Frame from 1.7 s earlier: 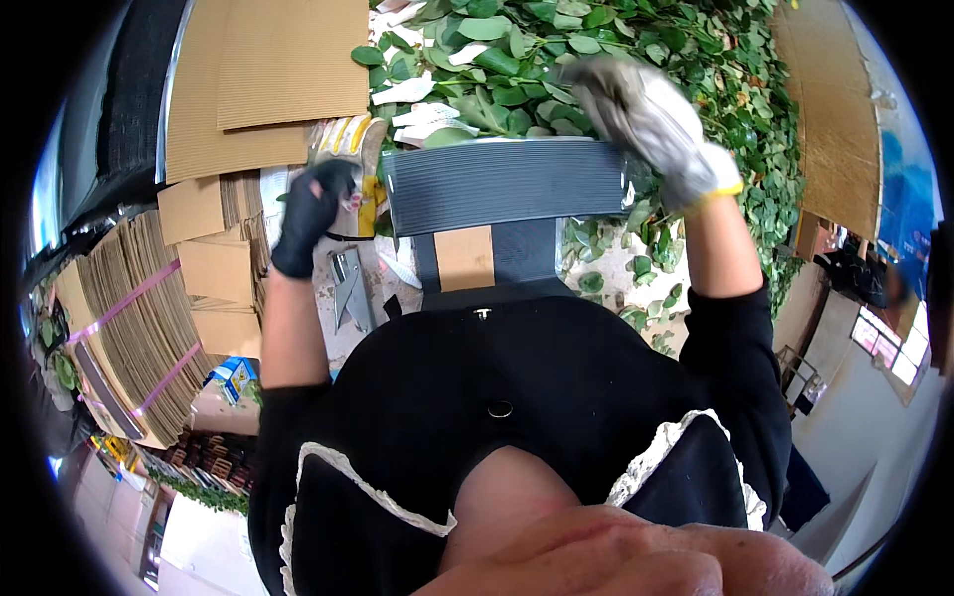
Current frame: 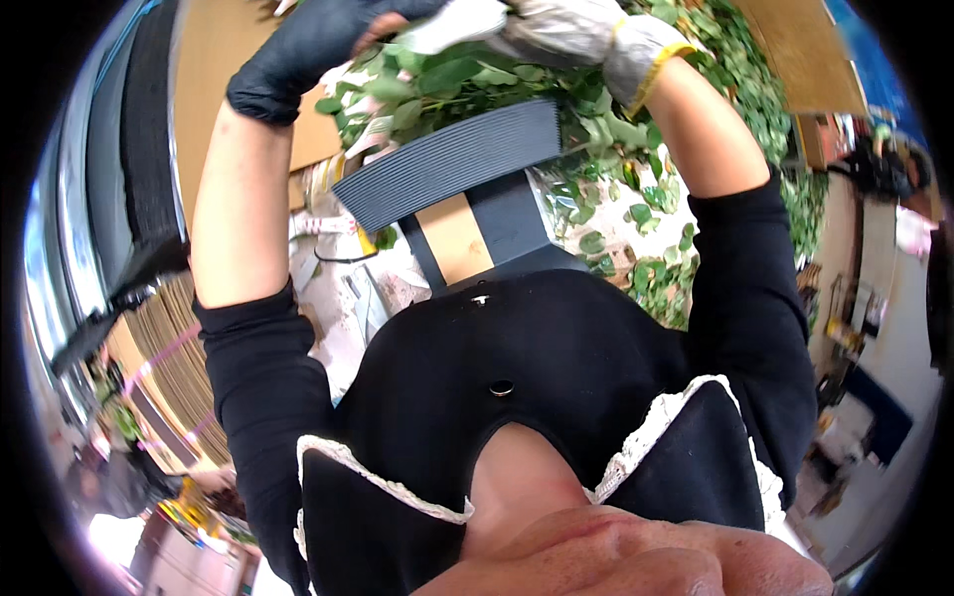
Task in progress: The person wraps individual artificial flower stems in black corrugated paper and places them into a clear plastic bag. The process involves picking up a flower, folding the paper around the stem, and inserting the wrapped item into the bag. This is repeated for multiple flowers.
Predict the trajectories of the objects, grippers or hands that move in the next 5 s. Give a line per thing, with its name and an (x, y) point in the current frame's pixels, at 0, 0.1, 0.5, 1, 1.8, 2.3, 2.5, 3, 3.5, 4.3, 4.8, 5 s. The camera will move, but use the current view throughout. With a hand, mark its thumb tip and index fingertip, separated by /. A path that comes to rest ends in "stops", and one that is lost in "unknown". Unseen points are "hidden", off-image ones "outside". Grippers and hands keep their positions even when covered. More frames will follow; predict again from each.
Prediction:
bunch of pink roses: (455, 37) (458, 25) (445, 62) (471, 55) (856, 158) (738, 111) (708, 176) (593, 245) (506, 257) (464, 262) (642, 251) (495, 222)
white foam bud sleeve: hidden hidden hidden hidden hidden outside outside (296, 361) hidden hidden hidden hidden
left hand: (375, 30)/(402, 5) (379, 66)/(403, 38) (412, 32)/outside (426, 10)/outside (459, 81)/(476, 56) outside (489, 31)/outside (339, 354)/(315, 316) (366, 375)/(336, 352) (474, 384)/(453, 367) (441, 248)/(453, 232) (444, 251)/(452, 212)
right hand: outside outside (455, 29)/(436, 3) outside (816, 20)/outside (773, 85)/(771, 43) (716, 199)/(759, 125) (590, 249)/(588, 208) (533, 251)/(511, 231) (481, 261)/(455, 224) (641, 261)/(614, 206) (510, 234)/(513, 200)

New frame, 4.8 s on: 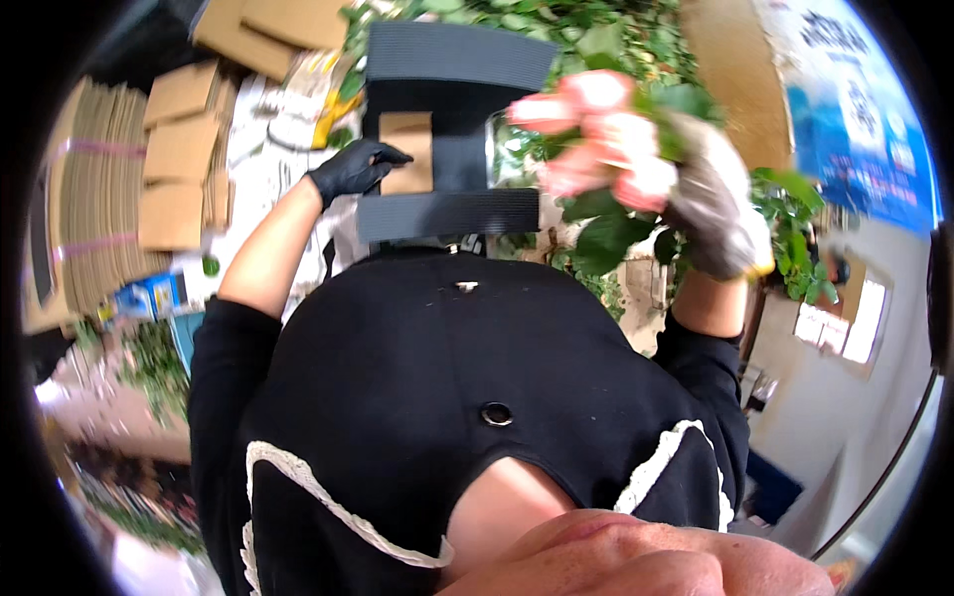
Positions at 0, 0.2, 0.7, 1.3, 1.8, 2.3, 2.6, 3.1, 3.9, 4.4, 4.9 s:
bunch of pink roses: (626, 142) (461, 150) (481, 158) (436, 188) (434, 179) (435, 169) (433, 169) (430, 162) (426, 172) (435, 167) (414, 172)
left hand: (390, 171)/(407, 161) (391, 176)/(415, 143) (403, 204)/(420, 187) (397, 201)/(411, 185) (398, 200)/(406, 172) (406, 191)/(408, 166) (404, 188)/(410, 160) (410, 154)/(417, 138) (409, 168)/(414, 135) stops
right hand: (631, 135)/(607, 111) (474, 160)/(484, 139) (483, 168)/(482, 138) (449, 181)/(428, 159) (453, 171)/(429, 145) (453, 143)/(444, 123) (454, 142)/(439, 122) (448, 131)/(434, 113) (443, 142)/(430, 126) (483, 161)/(478, 154) (424, 156)/(428, 149)

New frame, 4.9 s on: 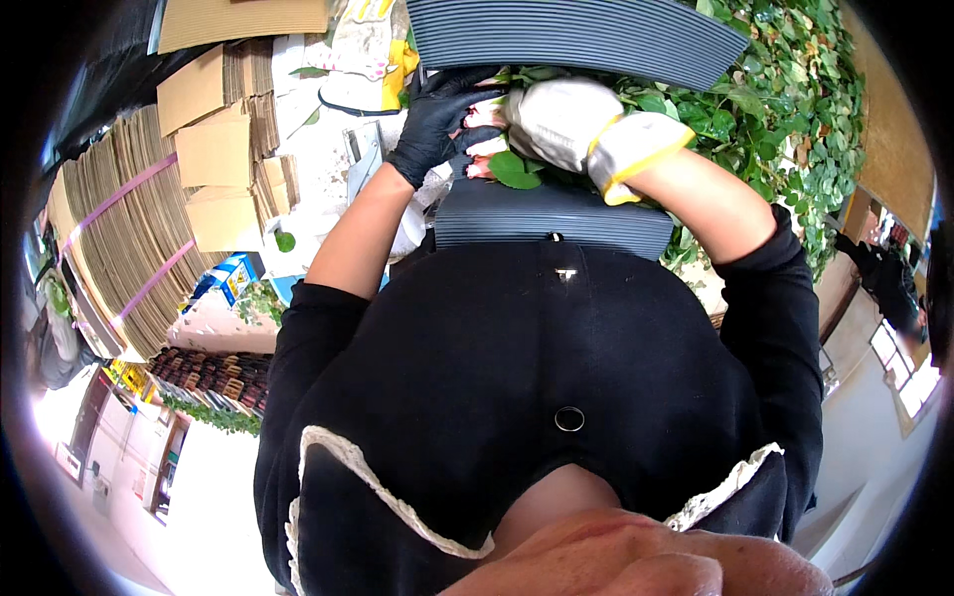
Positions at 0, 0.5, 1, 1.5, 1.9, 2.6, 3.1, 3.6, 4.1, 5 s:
bunch of pink roses: (508, 137) (516, 142) (510, 127) (520, 115) (525, 114) (514, 115) (517, 122) (509, 132) (529, 150) (529, 150)
left hand: (499, 127)/(504, 86) (497, 128)/(499, 88) (497, 152)/(505, 116) (494, 149)/(505, 116) (501, 154)/(505, 114) (495, 155)/(500, 112) (496, 151)/(500, 109) (487, 154)/(489, 110) (478, 148)/(480, 113) (482, 126)/(494, 116)
right hand: (520, 120)/(525, 108) (511, 105)/(511, 82) (536, 141)/(534, 131) (533, 174)/(536, 161) (528, 173)/(539, 164) (529, 167)/(532, 164) (537, 158)/(546, 155) (511, 124)/(522, 110) (583, 158)/(571, 130) unknown

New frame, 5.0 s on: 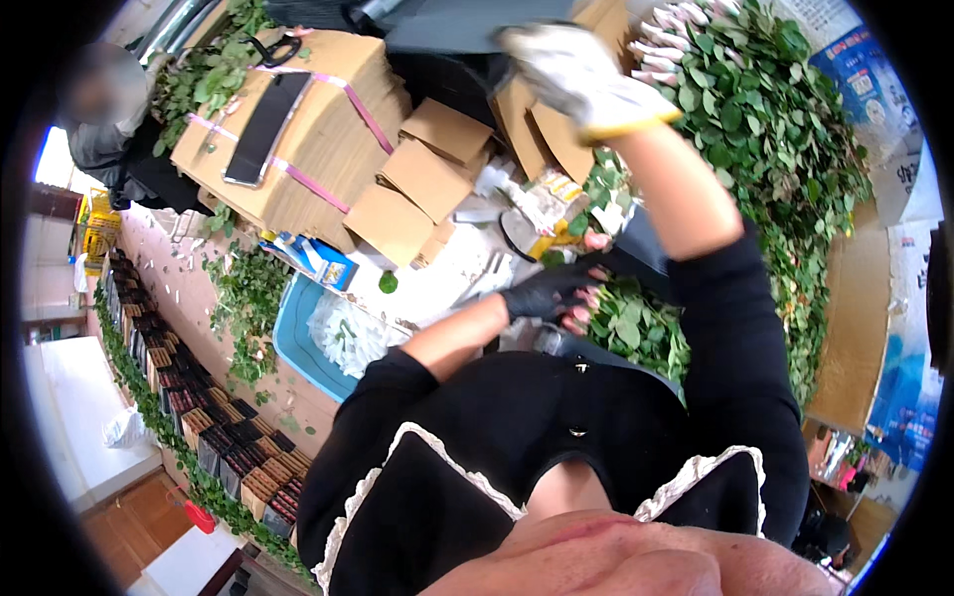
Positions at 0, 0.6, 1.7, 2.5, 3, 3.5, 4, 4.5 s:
black corrugated paper sheet: (470, 22) (692, 198) (671, 292) (633, 268) (661, 251) (666, 272) (723, 310) (723, 310)
small brown cardboard piece: hidden hidden hidden hidden hidden (653, 343) (590, 312) (586, 307)
left hand: (587, 298)/(593, 296) (613, 243)/(624, 179) (552, 249)/(556, 247) (596, 321)/(615, 289) (594, 315)/(621, 293) (560, 317)/(603, 296) (553, 310)/(568, 296) (560, 321)/(592, 301)
right hand: (527, 62)/(513, 41) (659, 273)/(664, 266) (671, 357)/(671, 337) (648, 278)/(636, 253) (445, 252)/(419, 236) (659, 334)/(658, 350) (602, 315)/(608, 328) (595, 339)/(590, 333)

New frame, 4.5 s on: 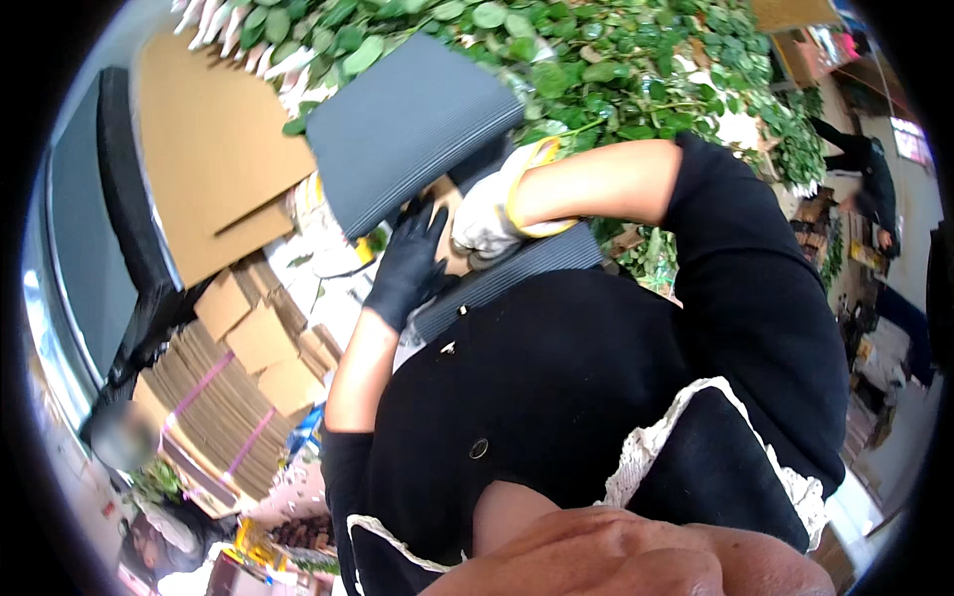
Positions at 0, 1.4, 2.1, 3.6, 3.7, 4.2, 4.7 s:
pink rose with leafy stem: hidden outside (466, 23) (522, 199) (518, 198) (502, 195) (502, 195)
pale rose with leafy stem: hidden hidden hidden (780, 62) (780, 108) (551, 195) (538, 213)
left hand: (446, 262)/(443, 215) (474, 259)/(477, 242) (412, 235)/(419, 218) (450, 240)/(440, 207) (455, 247)/(438, 199) (464, 269)/(459, 222) (459, 256)/(454, 227)
right hand: (479, 249)/(473, 241) outside (628, 30)/(615, 2) outside (818, 34)/(809, 7) (636, 179)/(631, 144) (689, 71)/(701, 71)

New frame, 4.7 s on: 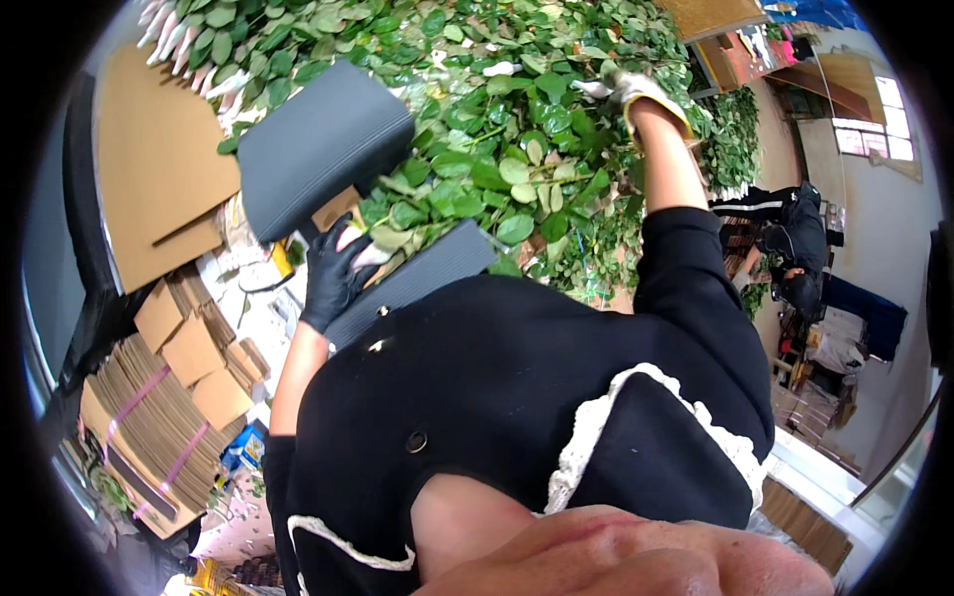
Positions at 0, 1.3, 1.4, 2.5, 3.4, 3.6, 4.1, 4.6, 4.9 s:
pink rose with leafy stem: (425, 194) (425, 194) (425, 194) (425, 194) (383, 195) (387, 201) (384, 231) (417, 210) (411, 204)
pale rose with leafy stem: (455, 216) (455, 216) (455, 216) (455, 216) (403, 255) (397, 260) (402, 253) hidden hidden
rose with white foam sleeve: (574, 82) outside outside hidden hidden hidden hidden hidden hidden
left hand: (374, 267)/(369, 239) (383, 283)/(376, 252) (385, 283)/(378, 252) (379, 261)/(368, 235) (380, 271)/(369, 232) (385, 282)/(380, 248) (374, 279)/(373, 254) (361, 285)/(358, 261) (354, 282)/(357, 256)
right hand: (604, 84)/(618, 84) outside outside (410, 239)/(407, 233) (418, 243)/(420, 241) (403, 251)/(409, 248) (397, 228)/(390, 212) (495, 196)/(492, 187) (482, 200)/(475, 164)

